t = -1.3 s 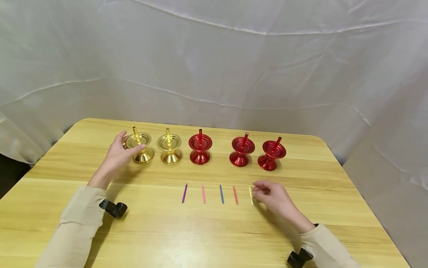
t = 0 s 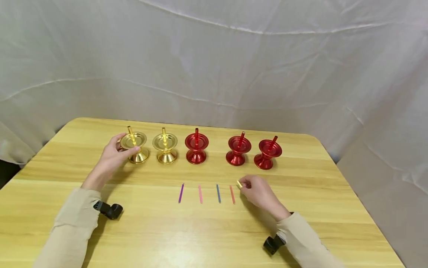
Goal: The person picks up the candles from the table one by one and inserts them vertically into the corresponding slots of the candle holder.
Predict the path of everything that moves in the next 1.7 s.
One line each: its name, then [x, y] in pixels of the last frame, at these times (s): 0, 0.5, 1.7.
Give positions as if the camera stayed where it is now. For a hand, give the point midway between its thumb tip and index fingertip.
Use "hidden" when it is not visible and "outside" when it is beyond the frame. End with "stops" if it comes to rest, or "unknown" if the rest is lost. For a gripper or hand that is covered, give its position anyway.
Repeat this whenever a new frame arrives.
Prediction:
yellow candle: [241, 185] [226, 170] [174, 114]
right hand: [242, 186] [226, 167] [174, 113]

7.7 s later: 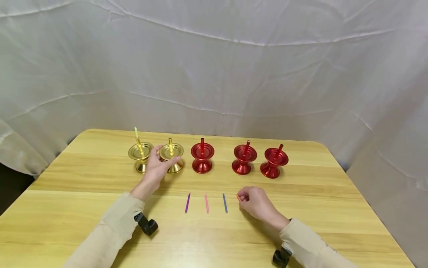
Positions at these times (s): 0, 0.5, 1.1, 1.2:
red candle: [239, 199] [238, 187] [218, 170] [216, 167]
right hand: [240, 200] [237, 187] [218, 167] [215, 164]

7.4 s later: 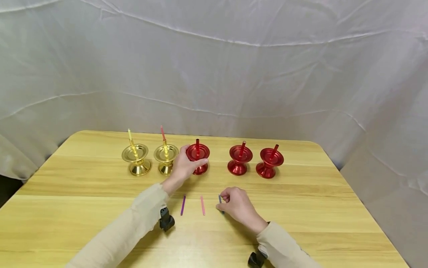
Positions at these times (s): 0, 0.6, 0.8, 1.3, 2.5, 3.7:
blue candle: [221, 204] [222, 190] [222, 178] [214, 153] [199, 133] [198, 137]
right hand: [220, 202] [223, 188] [222, 174] [215, 149] [199, 129] [204, 133]

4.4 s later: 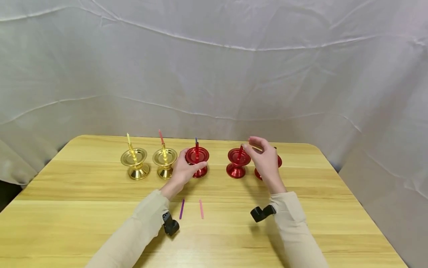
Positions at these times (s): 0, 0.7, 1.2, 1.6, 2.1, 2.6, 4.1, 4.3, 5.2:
purple candle: [182, 209] [182, 209] [182, 209] [182, 209] [182, 209] [182, 208] [188, 172] [201, 162] [240, 139]
left hand: [198, 156] [199, 155] [195, 162] [189, 177] [183, 195] [184, 204] [191, 169] [203, 160] [242, 136]
right hand: [247, 142] [242, 153] [241, 156] stops

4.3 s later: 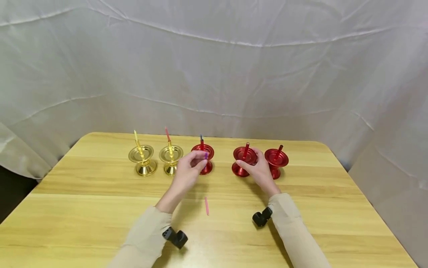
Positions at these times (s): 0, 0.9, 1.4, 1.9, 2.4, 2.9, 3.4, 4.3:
purple candle: [207, 159] [245, 137] [247, 136] stops
left hand: [209, 158] [248, 134] [249, 133] [250, 134] [250, 135] [251, 135] [246, 143] [204, 183]
right hand: [246, 154] [245, 155] [246, 156] [246, 156] [246, 155] [246, 156] [246, 156] [274, 160]

